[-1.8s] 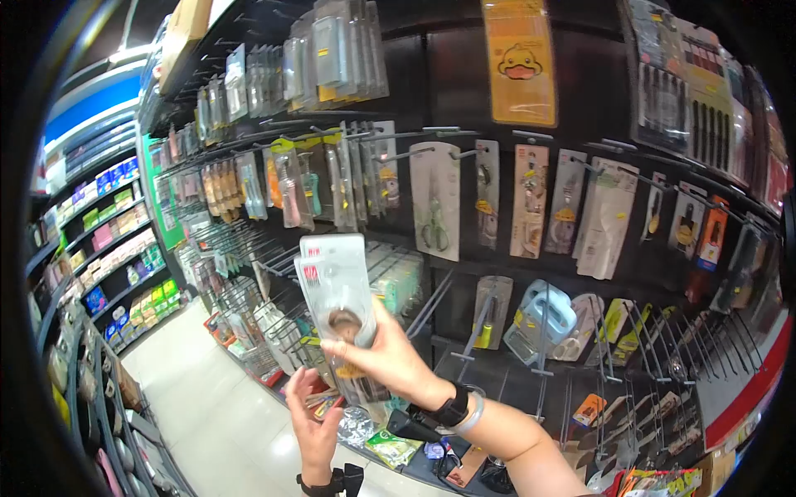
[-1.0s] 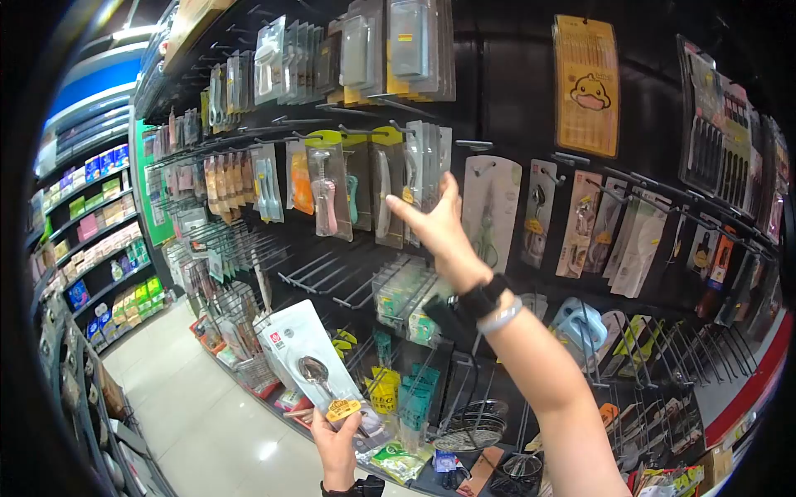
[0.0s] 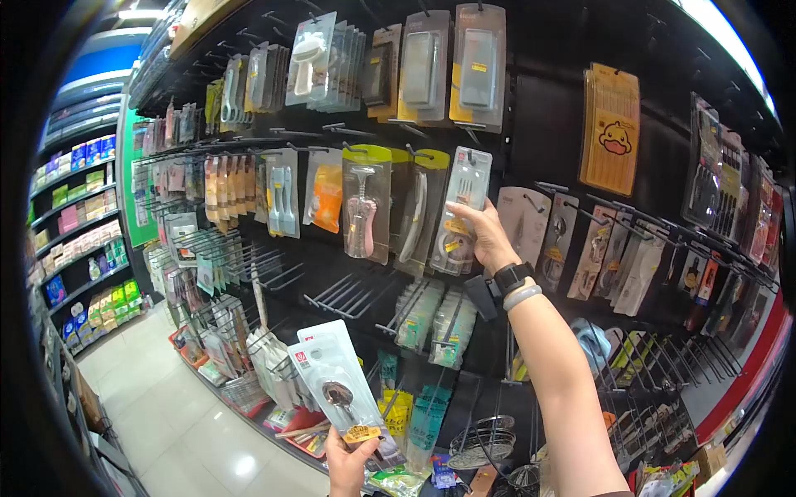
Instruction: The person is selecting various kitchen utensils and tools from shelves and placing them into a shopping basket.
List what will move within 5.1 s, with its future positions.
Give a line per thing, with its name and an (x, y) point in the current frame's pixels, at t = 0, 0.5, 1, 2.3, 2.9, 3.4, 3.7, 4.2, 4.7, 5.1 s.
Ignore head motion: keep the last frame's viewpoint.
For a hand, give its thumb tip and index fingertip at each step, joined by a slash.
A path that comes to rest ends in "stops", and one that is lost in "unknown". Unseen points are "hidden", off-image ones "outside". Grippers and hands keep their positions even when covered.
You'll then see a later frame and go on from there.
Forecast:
bunch of packaged spoons: (343, 395) (303, 416) (356, 438) (695, 470) (683, 425) (682, 434) (680, 454) (667, 474) (647, 496) (650, 492)
bunch of packaged forks: (461, 211) (436, 223) outside hidden hidden outside (684, 488) (681, 476) stops
left hand: (375, 441)/(354, 415) (316, 464)/(333, 447) (377, 472)/(373, 482) (683, 484)/(684, 488) (679, 450)/(676, 440) (678, 463)/(678, 450) (675, 478)/(675, 467) (663, 494)/(660, 487) outside outside
right hand: (447, 204)/(459, 190) (417, 245)/(428, 202) outside unknown

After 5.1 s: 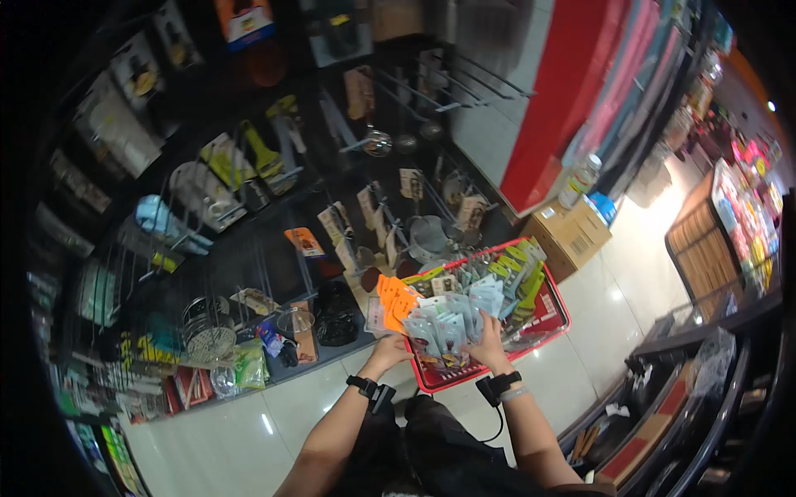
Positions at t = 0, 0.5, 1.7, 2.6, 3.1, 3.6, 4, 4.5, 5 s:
clear bags of teal-labelled picks: hidden (96, 290) (96, 290) (96, 290) (97, 295) (97, 318) (96, 352) (109, 378) (113, 391)
left hand: (413, 358)/(407, 343) (337, 361)/(333, 354) (176, 448)/(176, 445) (116, 360)/(118, 358) (98, 316)/(88, 313) (88, 310)/(81, 306) (83, 338)/(82, 334) (98, 364)/(96, 361) (102, 383)/(100, 381)
right hand: (463, 351)/(486, 314) (423, 357)/(419, 338) (152, 399)/(140, 378) (96, 267)/(101, 254) (89, 269)/(92, 269) (88, 307)/(88, 303) (86, 334)/(85, 331) (91, 314)/(92, 282) (87, 299)/(85, 260)

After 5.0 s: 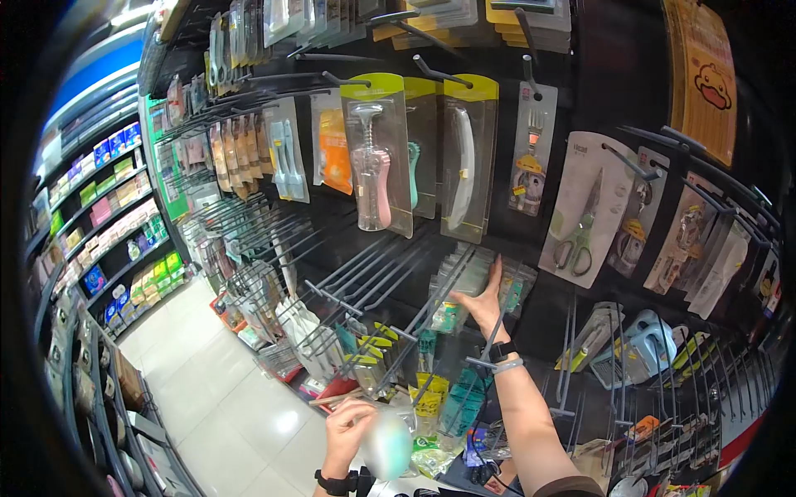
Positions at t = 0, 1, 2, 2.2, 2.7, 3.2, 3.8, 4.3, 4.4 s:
clear bags of teal-labelled picks: (388, 444) (391, 447) (376, 470) outside outside hidden hidden hidden hidden
clear bags of teal-labelled picks: (458, 293) (443, 311) (423, 413) (484, 480) hidden hidden hidden hidden hidden
left hand: (375, 418)/(375, 413) (380, 419)/(380, 414) (367, 445)/(369, 440) (420, 474)/(425, 471) outside unknown
right hand: (450, 295)/(500, 258) (458, 293)/(459, 290) (426, 423)/(426, 413) (503, 484)/(508, 476) unknown

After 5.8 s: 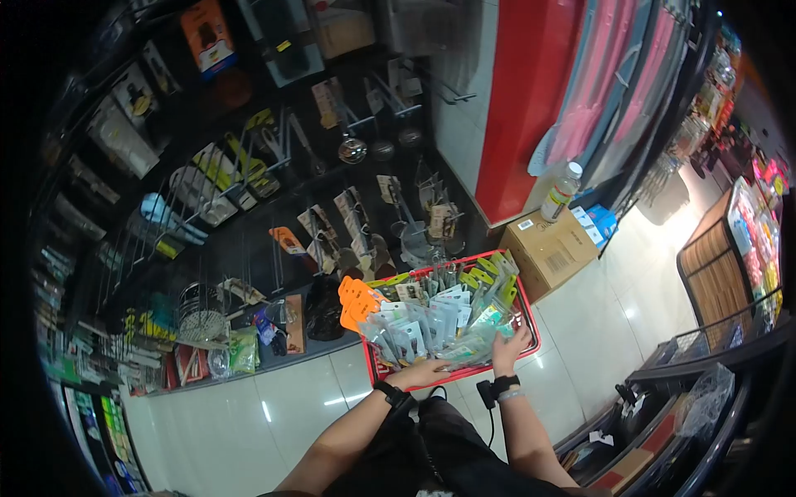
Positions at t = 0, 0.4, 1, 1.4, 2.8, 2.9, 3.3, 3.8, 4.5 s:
left hand: (445, 374)/(445, 362) (401, 378)/(399, 375) (356, 391)/(357, 385) (313, 416)/(318, 408) unknown
right hand: (497, 340)/(518, 322) (426, 382)/(422, 370) unknown

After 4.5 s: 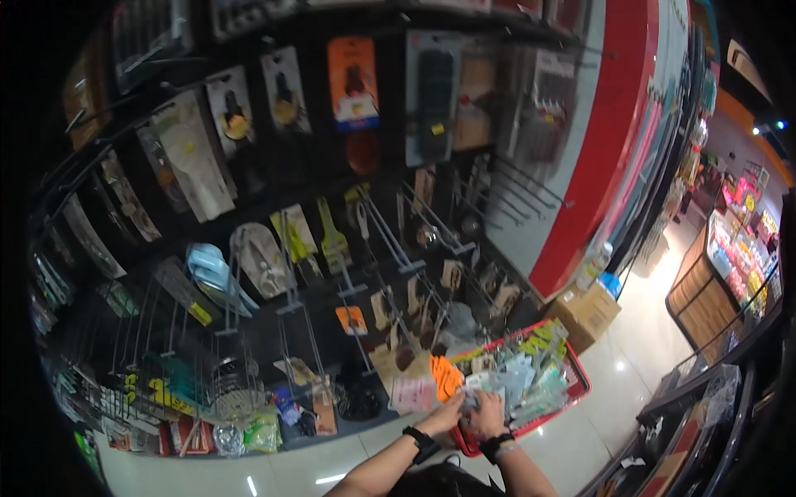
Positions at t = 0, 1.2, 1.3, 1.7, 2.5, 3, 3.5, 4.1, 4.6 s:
packaged spoon with yellow label: hidden hidden hidden hidden (461, 422) (421, 467) (155, 426) (67, 366) hidden
packaged spoon with yellow label: hidden hidden hidden hidden (486, 408) (450, 416) (435, 411) (414, 426) (411, 425)
left hand: (461, 422)/(464, 400) (433, 426)/(435, 422) (435, 424)/(436, 423) (464, 412)/(447, 384) (424, 419)/(431, 409) (403, 453)/(394, 438) (203, 439)/(199, 427) (127, 400)/(127, 394) (95, 401)/(96, 391)
right hand: (470, 417)/(475, 401) (462, 395)/(464, 388) (472, 395)/(478, 386) (549, 407)/(559, 388) (501, 403)/(517, 375) (467, 419)/(486, 379) (429, 416)/(435, 391) (417, 414)/(423, 401) (421, 417)/(426, 405)

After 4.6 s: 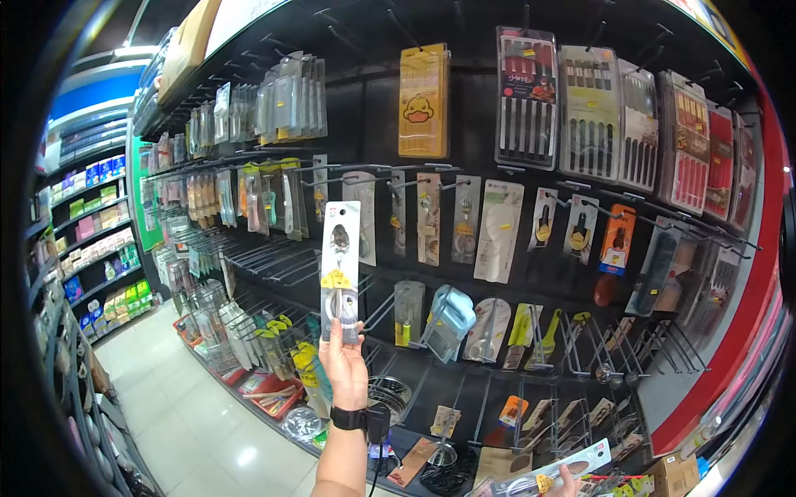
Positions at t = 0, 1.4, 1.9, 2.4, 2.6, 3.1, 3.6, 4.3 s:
packaged spoon with yellow label: (340, 271) (388, 218) (390, 211) (390, 211) (390, 211) (390, 211) hidden hidden
packaged spoon with yellow label: (550, 476) (551, 479) (528, 436) (396, 309) (337, 251) (348, 234) (399, 230) hidden
left hand: (335, 320)/(339, 315) (381, 249)/(389, 251) (463, 422)/(462, 393) (354, 353)/(352, 349) (318, 298)/(321, 297) (335, 269)/(338, 268) (374, 255)/(380, 254) (368, 287)/(380, 281)
right hand: (563, 471)/(569, 465) (561, 470)/(572, 463) (540, 427)/(554, 416) (479, 422)/(489, 401) (483, 433)/(487, 416) (504, 442)/(509, 429) (571, 483)/(576, 477) outside

